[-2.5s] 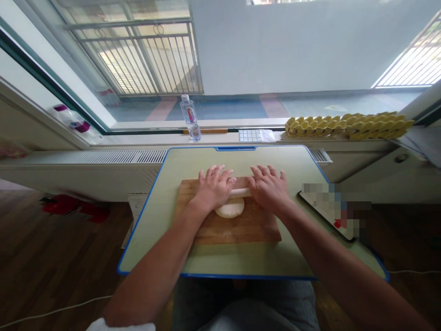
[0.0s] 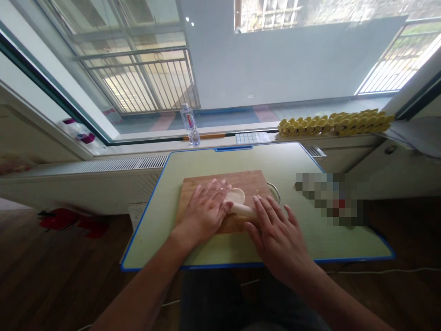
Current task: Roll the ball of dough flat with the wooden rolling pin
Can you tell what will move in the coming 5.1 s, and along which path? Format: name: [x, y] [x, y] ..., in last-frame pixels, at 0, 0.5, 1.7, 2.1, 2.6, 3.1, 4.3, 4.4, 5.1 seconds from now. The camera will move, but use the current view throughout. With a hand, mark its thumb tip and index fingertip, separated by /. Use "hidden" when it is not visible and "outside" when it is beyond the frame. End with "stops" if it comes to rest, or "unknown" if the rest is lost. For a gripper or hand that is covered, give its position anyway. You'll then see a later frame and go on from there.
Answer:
wooden rolling pin: [241, 210] [241, 199] [235, 192] [237, 199] [237, 217] [252, 163] [239, 155] [240, 155] [231, 187]
piece of pale dough: [234, 200] [234, 200] [234, 200] [234, 200] [234, 200] [234, 200] [232, 185] [233, 189] [229, 195]
left hand: [231, 204]/[230, 188] [234, 190]/[232, 179] [229, 183]/[225, 173] [229, 197]/[226, 183] [227, 231]/[224, 203] [213, 187]/[210, 182] [229, 190]/[232, 191] [240, 200]/[237, 200] [218, 176]/[219, 172]
right hand: [251, 222]/[253, 200] [253, 204]/[257, 189] [246, 181]/[249, 173] [249, 199]/[251, 185] [256, 223]/[251, 208] [261, 177]/[262, 177] [250, 168]/[250, 168] [251, 168]/[250, 168] [244, 183]/[240, 180]

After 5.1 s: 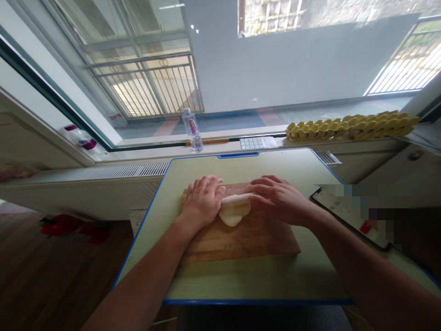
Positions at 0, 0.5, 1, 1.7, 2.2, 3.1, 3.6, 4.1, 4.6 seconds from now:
wooden rolling pin: [236, 200] [242, 207] [240, 204] [244, 213] [235, 193] [237, 197] stops
left hand: [222, 188]/[222, 182] [231, 205]/[227, 192] [230, 197]/[227, 188] [232, 213]/[230, 195] [228, 185]/[227, 177] [227, 185]/[229, 179] [229, 195]/[232, 185] [232, 191]/[230, 182] [232, 188]/[228, 180]
right hand: [251, 197]/[247, 192] [258, 211]/[257, 193] [253, 201]/[256, 188] [255, 218]/[259, 197] [249, 188]/[246, 182] [249, 186]/[246, 179] [247, 199]/[243, 191] [247, 194]/[244, 187] [244, 190]/[243, 186]

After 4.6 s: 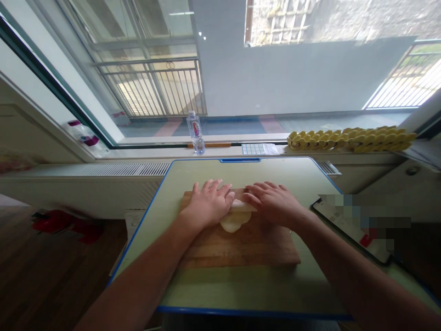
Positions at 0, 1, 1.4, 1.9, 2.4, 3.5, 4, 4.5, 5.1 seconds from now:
left hand: [233, 193]/[229, 185] [230, 186]/[229, 186] [229, 193]/[229, 186] [232, 198]/[229, 188] [233, 206]/[230, 193] [242, 228]/[235, 203] [221, 216]/[229, 196] [231, 200]/[230, 190] [225, 190]/[225, 183]
right hand: [245, 196]/[244, 192] [245, 187]/[249, 184] [248, 198]/[246, 193] [245, 195]/[246, 188] [246, 202]/[245, 194] [246, 193]/[251, 189] [251, 216]/[245, 209] [248, 207]/[247, 199] [251, 193]/[247, 187]

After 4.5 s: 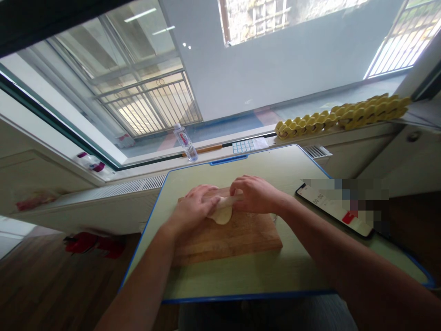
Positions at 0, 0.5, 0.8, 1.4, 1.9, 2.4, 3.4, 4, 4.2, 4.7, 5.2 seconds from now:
wooden rolling pin: [226, 201] [224, 201] [225, 208] [229, 204] [227, 200] [228, 207] [224, 200] [225, 204] [225, 206] [233, 211] [235, 215]
left hand: [216, 199]/[216, 190] [213, 191]/[215, 184] [212, 201]/[214, 192] [214, 198]/[215, 190] [216, 191]/[216, 183] [216, 199]/[216, 191] [222, 182]/[215, 179] [219, 187]/[216, 180] [219, 191]/[218, 183] [219, 203]/[220, 191] [221, 212]/[222, 197]
right hand: [233, 203]/[232, 196] [234, 190]/[234, 185] [231, 196]/[232, 190] unknown

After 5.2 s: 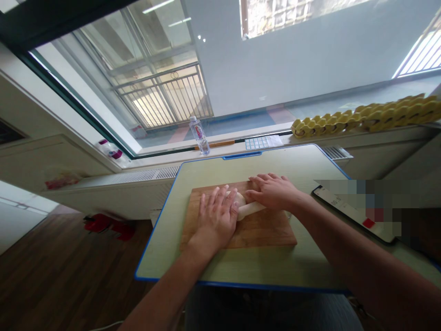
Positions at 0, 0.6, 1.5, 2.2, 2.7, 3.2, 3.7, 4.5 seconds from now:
wooden rolling pin: [248, 209] [248, 208] [236, 192] [238, 187] [246, 176] [244, 176] [242, 179] [237, 194]
left hand: [235, 204]/[236, 190] [235, 201]/[234, 187] [231, 168]/[229, 170] [216, 182]/[220, 180] [233, 203]/[233, 188] [231, 219]/[235, 191] [230, 205]/[227, 190] [224, 189]/[223, 185]
right hand: [246, 192]/[249, 180] [249, 189]/[250, 179] [240, 187]/[245, 180] [249, 192]/[251, 188] [250, 182]/[256, 181] stops

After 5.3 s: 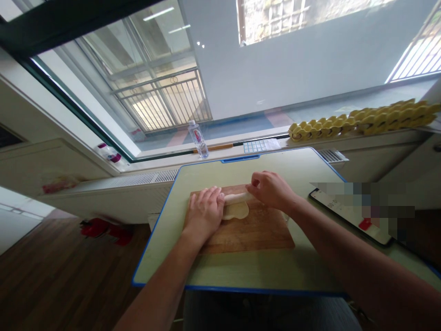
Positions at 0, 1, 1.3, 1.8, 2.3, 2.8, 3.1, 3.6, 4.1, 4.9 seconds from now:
left hand: [223, 195]/[223, 190] [222, 187]/[221, 182] [223, 201]/[221, 189] [223, 185]/[222, 179] [223, 192]/[221, 182] [231, 183]/[228, 174] [230, 185]/[228, 176] [229, 185]/[229, 177] [231, 181]/[231, 173] [227, 192]/[227, 183]
right hand: [249, 185]/[253, 189] [244, 184]/[247, 176] [241, 192]/[245, 184] [246, 184]/[250, 176] [240, 189]/[246, 181] [242, 190]/[246, 183] [242, 189]/[247, 184] [245, 190]/[245, 185] [247, 185]/[250, 178] [242, 193]/[244, 185]

